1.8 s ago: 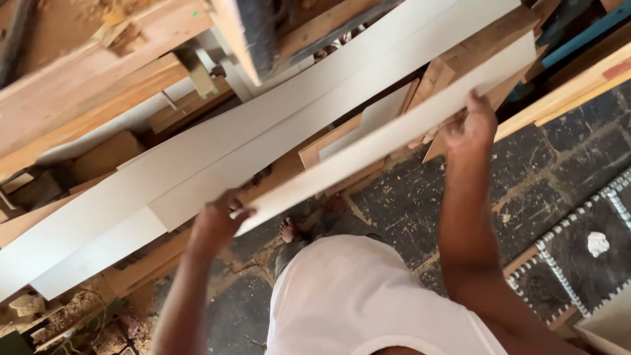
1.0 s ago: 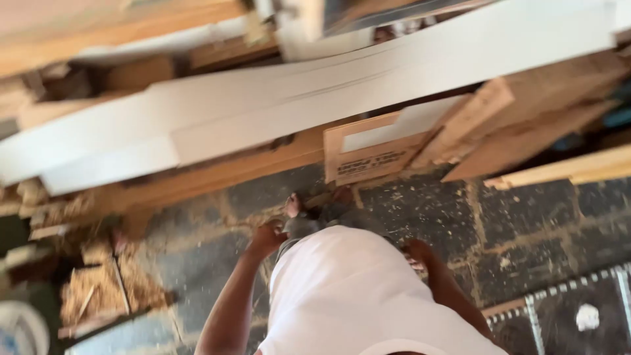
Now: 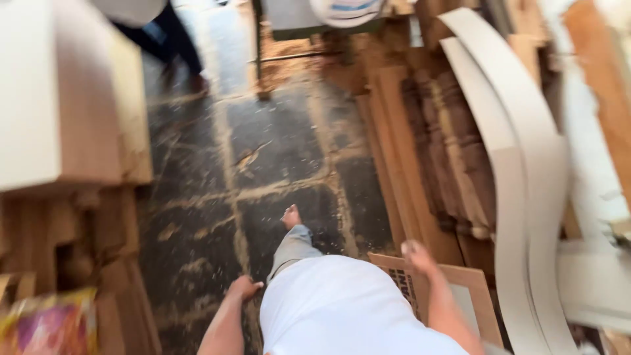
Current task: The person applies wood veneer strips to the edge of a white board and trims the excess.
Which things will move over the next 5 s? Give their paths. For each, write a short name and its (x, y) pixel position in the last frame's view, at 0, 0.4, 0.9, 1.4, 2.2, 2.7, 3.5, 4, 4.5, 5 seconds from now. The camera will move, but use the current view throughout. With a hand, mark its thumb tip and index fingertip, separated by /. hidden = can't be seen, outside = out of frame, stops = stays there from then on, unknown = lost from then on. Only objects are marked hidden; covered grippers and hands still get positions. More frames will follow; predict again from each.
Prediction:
left hand: (265, 283)/(252, 280) (242, 211)/(235, 208) (269, 214)/(259, 212) (270, 204)/(260, 204) (231, 195)/(234, 204) (167, 136)/(167, 145) (81, 180)/(92, 175) (75, 159)/(99, 149) (56, 132)/(83, 122) (62, 59)/(80, 77)
right hand: (406, 245)/(406, 244) (483, 162)/(489, 166) (436, 181)/(437, 181) (379, 162)/(379, 165) (206, 71)/(198, 70) outside (158, 32)/(169, 31) (141, 38)/(154, 35) (165, 32)/(176, 30) outside

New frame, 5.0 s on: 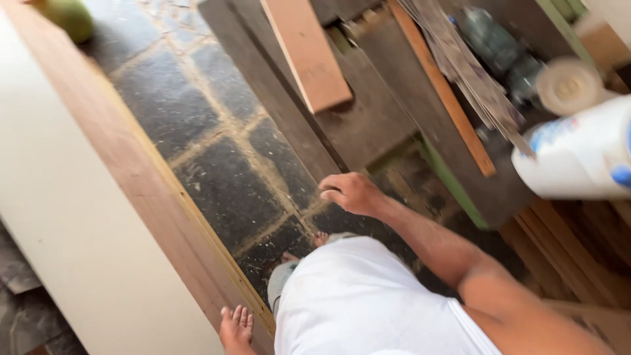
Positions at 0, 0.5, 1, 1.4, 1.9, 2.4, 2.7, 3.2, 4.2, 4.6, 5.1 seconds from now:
left hand: (220, 311)/(231, 309) (193, 243)/(197, 252) (143, 110)/(143, 116) (127, 41)/(124, 48) outside outside outside outside outside outside outside
right hand: (324, 197)/(322, 188) (247, 117)/(249, 111) (159, 7)/(167, 5) outside outside outside outside outside outside outside outside

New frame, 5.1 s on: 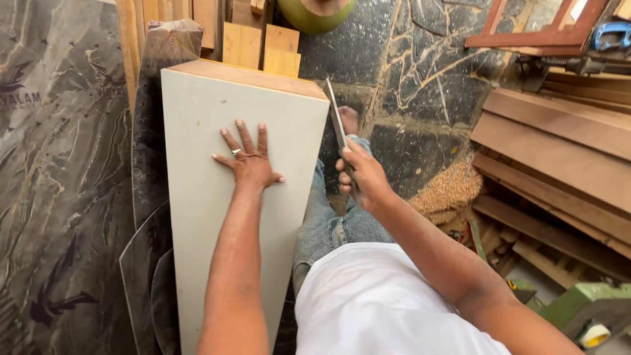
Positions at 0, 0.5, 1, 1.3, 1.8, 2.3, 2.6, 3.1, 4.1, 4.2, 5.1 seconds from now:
long flat metal file: (343, 143) (336, 135) (334, 133) (334, 133) (334, 149) (328, 162) (334, 170) (323, 191) (318, 219) (324, 228) (306, 252)
left hand: (284, 181)/(262, 123) (284, 180)/(262, 121) (283, 181)/(261, 121) (282, 180)/(260, 121) (279, 182)/(253, 128) (281, 230)/(256, 182) (282, 231)/(257, 182) (283, 229)/(258, 179) (280, 237)/(255, 187) (276, 255)/(250, 213) (275, 272)/(249, 232)
right hand: (347, 150)/(344, 136) (331, 133)/(334, 121) (331, 133)/(333, 122) (334, 132)/(331, 121) (331, 150)/(331, 134) (324, 145)/(322, 134) (329, 167)/(325, 153) (318, 177)/(312, 171) (313, 212)/(308, 205) (318, 235)/(311, 220) (303, 251)/(297, 240)

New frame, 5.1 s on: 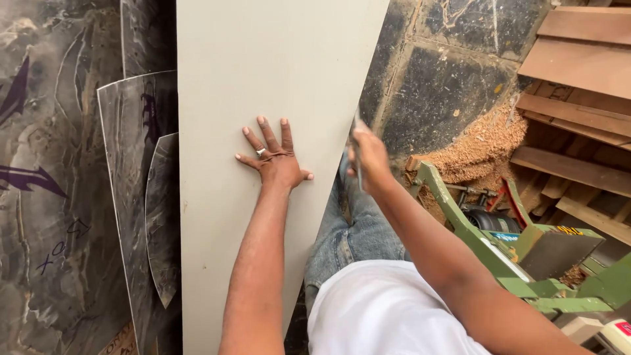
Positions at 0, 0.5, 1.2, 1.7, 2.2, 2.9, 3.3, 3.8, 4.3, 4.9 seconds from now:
long flat metal file: (358, 150) (348, 186) (346, 214) (331, 235) (331, 257) (318, 276) (312, 294) (313, 313) (310, 319) (303, 331)
left hand: (314, 181)/(282, 120) (296, 246)/(265, 200) (295, 247)/(265, 198) (296, 248)/(267, 197) (294, 246)/(262, 203) (286, 294)/(260, 252) (286, 296)/(260, 253) (280, 312)/(253, 278) (270, 347)/(247, 311) (269, 348)/(245, 313)
right hand: (361, 134)/(351, 126) (348, 165)/(345, 164) (345, 203)/(341, 188) (329, 218)/(322, 207) (329, 249)/(324, 234) (317, 261)/(314, 250) (313, 282)/(306, 270) (314, 304)/(306, 294) (308, 318)/(304, 305) (302, 324)/(299, 314)

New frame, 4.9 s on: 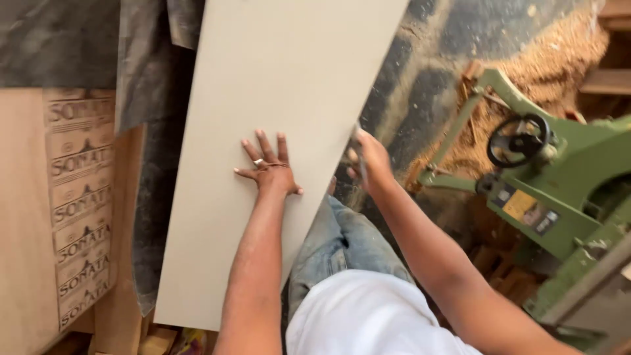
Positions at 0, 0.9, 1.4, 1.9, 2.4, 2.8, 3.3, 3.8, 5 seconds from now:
long flat metal file: (361, 158) (359, 248) (344, 277) (356, 281) (354, 278) (355, 277) (378, 280) (380, 223) (360, 172)
left hand: (304, 194)/(278, 132) (278, 266)/(253, 235) (268, 290)/(248, 263) (263, 284)/(247, 257) (265, 286)/(248, 257) (265, 285)/(249, 256) (267, 280)/(250, 252) (271, 232)/(222, 214) (278, 229)/(216, 213)
right hand: (365, 138)/(357, 136) (363, 256)/(354, 234) (344, 279)/(340, 269) (362, 289)/(354, 263) (361, 285)/(350, 263) (362, 285)/(353, 263) (390, 289)/(375, 265) (390, 230)/(380, 209) (361, 168)/(359, 152)

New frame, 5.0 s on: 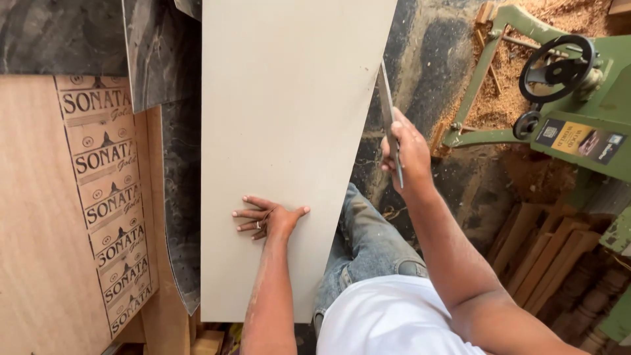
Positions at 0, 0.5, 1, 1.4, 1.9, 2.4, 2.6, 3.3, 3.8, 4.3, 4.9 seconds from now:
long flat metal file: (391, 125) (374, 148) (365, 176) (362, 186) (366, 204) (361, 228) (351, 237) (351, 265) (338, 274) (330, 289) (327, 318)
left hand: (308, 206)/(242, 198) (310, 206)/(242, 198) (310, 205)/(243, 196) (312, 203)/(244, 194) (312, 206)/(245, 195) (303, 230)/(250, 205) (297, 293)/(259, 258) (295, 296)/(258, 262) stops
right hand: (393, 118)/(386, 104) (377, 138)/(370, 125) (367, 159)/(363, 148) (363, 175)/(355, 162) (366, 201)/(359, 187) (360, 221)/(351, 207) (352, 227)/(345, 218) (350, 262)/(343, 245) (339, 267)/(333, 256) (331, 283)/(327, 266) (327, 323)/(327, 302)

